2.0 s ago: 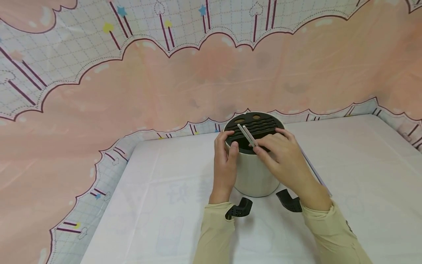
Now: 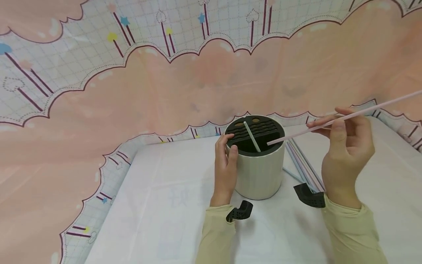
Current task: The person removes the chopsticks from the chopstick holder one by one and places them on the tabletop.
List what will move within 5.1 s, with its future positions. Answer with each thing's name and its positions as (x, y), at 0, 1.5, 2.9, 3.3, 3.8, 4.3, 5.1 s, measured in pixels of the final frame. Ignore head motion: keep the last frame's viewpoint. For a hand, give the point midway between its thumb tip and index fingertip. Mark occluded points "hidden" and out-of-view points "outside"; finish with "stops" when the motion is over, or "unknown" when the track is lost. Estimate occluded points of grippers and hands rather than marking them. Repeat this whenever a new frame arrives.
pink chopstick: (345, 117) (319, 145) (306, 165) (305, 169) stops
right hand: (331, 113) (315, 123) (303, 162) (297, 151) (281, 128) (274, 129) (248, 152)

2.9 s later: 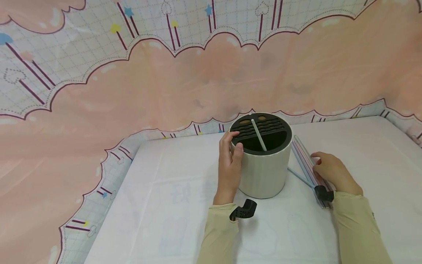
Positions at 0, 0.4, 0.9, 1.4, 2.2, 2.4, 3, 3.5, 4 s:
pale green chopstick: (259, 135) (259, 135) (259, 135) (259, 135) (255, 138) (262, 135) (316, 119) (355, 119) (348, 149)
right hand: (309, 162) (303, 151) (289, 127) (281, 128) (255, 151) (257, 148) (298, 125) (360, 111) (339, 127)

